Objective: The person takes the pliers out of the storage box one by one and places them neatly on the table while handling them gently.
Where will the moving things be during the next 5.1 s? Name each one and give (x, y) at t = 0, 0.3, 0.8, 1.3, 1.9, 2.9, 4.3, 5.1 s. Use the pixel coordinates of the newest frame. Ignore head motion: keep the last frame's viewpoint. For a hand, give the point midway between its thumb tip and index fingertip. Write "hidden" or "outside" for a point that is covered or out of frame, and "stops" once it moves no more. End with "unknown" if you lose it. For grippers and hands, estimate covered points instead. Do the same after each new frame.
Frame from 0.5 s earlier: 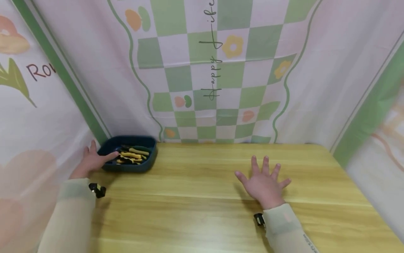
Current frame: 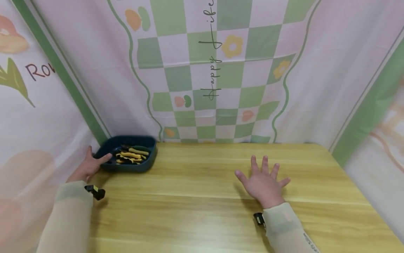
dark blue storage box: (127, 154) (127, 154) (133, 158) (134, 159) (137, 160) (152, 162) (188, 173) (201, 179)

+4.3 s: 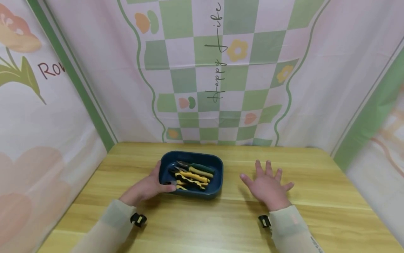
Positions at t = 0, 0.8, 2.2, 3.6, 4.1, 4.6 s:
dark blue storage box: (191, 174) (203, 179) (212, 184) stops
left hand: (175, 172) (187, 176) (193, 179) stops
right hand: (257, 168) (260, 167) (268, 167) (256, 155) (239, 165) (232, 174)

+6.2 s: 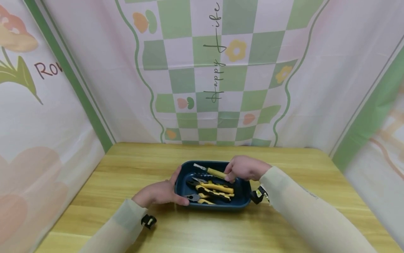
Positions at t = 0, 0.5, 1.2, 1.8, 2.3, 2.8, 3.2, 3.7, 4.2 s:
green and yellow pliers: (214, 172) (214, 165) (225, 155) (256, 148) (272, 165) (278, 176) (278, 181) (275, 182) (273, 185)
right hand: (232, 177) (236, 173) (248, 164) (279, 159) (296, 170) (298, 177) (296, 182) (291, 189) (285, 195)

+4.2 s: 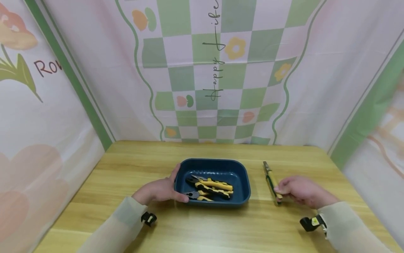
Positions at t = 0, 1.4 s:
right hand: (283, 192) (275, 190)

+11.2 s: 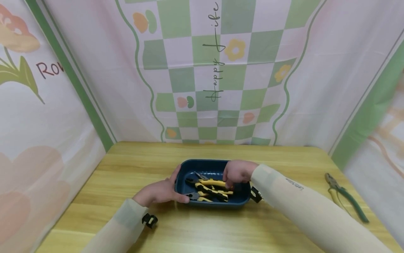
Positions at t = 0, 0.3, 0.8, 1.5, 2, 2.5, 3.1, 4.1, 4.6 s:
black and yellow combination pliers: (211, 186) (210, 183) (213, 174) (224, 161) (247, 156) (266, 166) (265, 175) (256, 179) (256, 179)
right hand: (233, 185) (233, 184) (233, 178) (248, 174) (268, 171) (284, 180) (283, 190) (275, 195) (259, 180)

